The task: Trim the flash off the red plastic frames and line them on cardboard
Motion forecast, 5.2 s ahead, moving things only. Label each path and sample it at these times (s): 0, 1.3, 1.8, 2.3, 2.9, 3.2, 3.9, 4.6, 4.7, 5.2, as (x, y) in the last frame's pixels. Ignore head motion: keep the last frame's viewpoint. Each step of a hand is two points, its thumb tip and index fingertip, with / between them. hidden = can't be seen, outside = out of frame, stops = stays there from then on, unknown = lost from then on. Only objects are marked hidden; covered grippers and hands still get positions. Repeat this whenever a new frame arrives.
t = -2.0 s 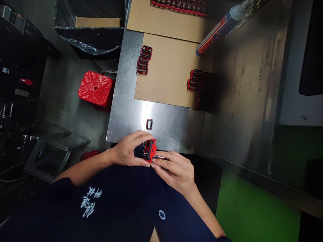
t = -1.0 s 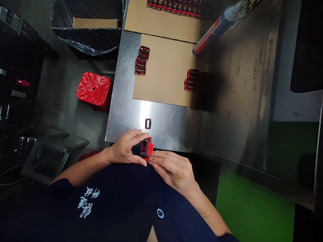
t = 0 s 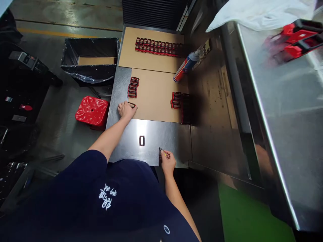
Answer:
red and black plastic frame: (132, 105) (132, 98) stops
red and black plastic frame: (142, 141) (138, 144) (139, 164) (139, 163) (140, 163) (139, 163) (139, 162) (132, 148) (135, 145) (145, 130)
small yellow trimming knife: (162, 152) (157, 153) (152, 171) (151, 170) (151, 172) (148, 172) (148, 172) (159, 151) stops
left hand: (137, 107)/(128, 104) (141, 154)/(140, 137) (140, 177)/(145, 151) (141, 178)/(144, 151) (140, 181)/(144, 150) (139, 182)/(144, 151) (140, 178)/(142, 151) (133, 163)/(133, 137) (135, 159)/(135, 134) (148, 138)/(145, 120)
right hand: (161, 151)/(163, 152) (156, 155)/(154, 156) (149, 176)/(146, 176) (146, 176)/(144, 174) (146, 176)/(143, 174) (144, 175)/(142, 176) (147, 173)/(152, 181) (157, 152)/(160, 154) (158, 152)/(160, 154) (160, 151)/(160, 153)

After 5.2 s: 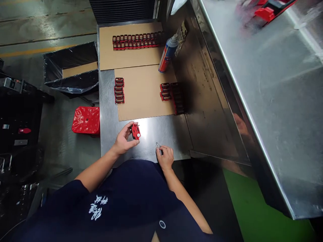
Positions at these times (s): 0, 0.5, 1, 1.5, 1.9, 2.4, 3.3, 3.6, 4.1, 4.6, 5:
red and black plastic frame: (136, 131) (120, 103) (119, 100) hidden hidden hidden hidden hidden (119, 95) stops
red and black plastic frame: (166, 97) (166, 97) (166, 97) (166, 97) (166, 97) (166, 97) (166, 97) (166, 97) (166, 98) (163, 104) (152, 128)
red and black plastic frame: (166, 91) (166, 91) (166, 91) (166, 91) (166, 91) (166, 91) (166, 91) (166, 91) (165, 92) (163, 99) (151, 122)
row of red and black plastic frames: (119, 89) (119, 89) (119, 89) (120, 85) (120, 84) (118, 84) (118, 81) (117, 77) (118, 80) stops
left hand: (140, 139)/(133, 121) (126, 105)/(118, 104) (125, 102)/(115, 100) (129, 94)/(125, 85) (132, 87)/(127, 81) (130, 83)/(122, 77) (129, 97)/(124, 87) (128, 92)/(123, 83) (166, 103)/(165, 97) (165, 107)/(163, 103) (153, 133)/(153, 133)

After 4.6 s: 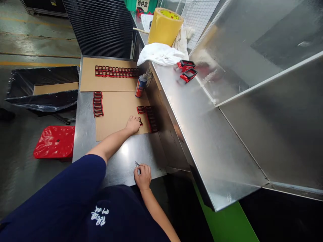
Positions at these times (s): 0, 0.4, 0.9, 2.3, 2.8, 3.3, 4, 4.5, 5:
red and black plastic frame: (139, 124) (130, 147) (118, 174) (99, 196) (98, 196) (98, 194) (97, 195) (99, 189) (98, 120)
red and black plastic frame: (139, 120) (129, 141) stops
small yellow trimming knife: (138, 165) (136, 166) (126, 177) (114, 200) (114, 198) (113, 200) (111, 202) (121, 186) (136, 177)
left hand: (141, 127)/(139, 124) (130, 153)/(131, 152) (119, 178)/(122, 163) (108, 220)/(105, 182) (107, 218)/(104, 182) (107, 217)/(103, 181) (108, 217)/(105, 182) (108, 212)/(103, 180) (105, 121)/(95, 118)
right hand: (138, 168)/(138, 170) (136, 170)/(137, 170) (126, 179)/(128, 182) (112, 209)/(109, 210) (112, 208)/(109, 208) (111, 206)/(108, 208) (111, 209)/(106, 210) (122, 192)/(126, 193) (136, 179)/(139, 182)

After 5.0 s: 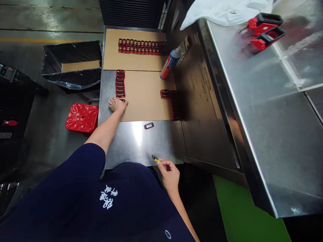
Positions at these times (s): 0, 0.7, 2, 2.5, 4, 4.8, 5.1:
red and black plastic frame: (149, 126) (150, 124) (134, 164) (131, 170) (132, 171) (129, 168) (129, 161)
small yellow trimming knife: (156, 159) (146, 169) (143, 168) (142, 175) (144, 178) (141, 175) (149, 162)
left hand: (127, 102)/(117, 98) (147, 132)/(156, 127) (135, 180)/(138, 150) (134, 183)/(138, 158) (134, 185)/(138, 157) (133, 182)/(133, 154) (132, 176)/(131, 150)
right hand: (158, 161)/(159, 164) (146, 171)/(146, 174) (144, 168)/(143, 171) (145, 176)/(145, 175) (140, 183)/(137, 182) (142, 177)/(146, 184) (150, 165)/(155, 169)

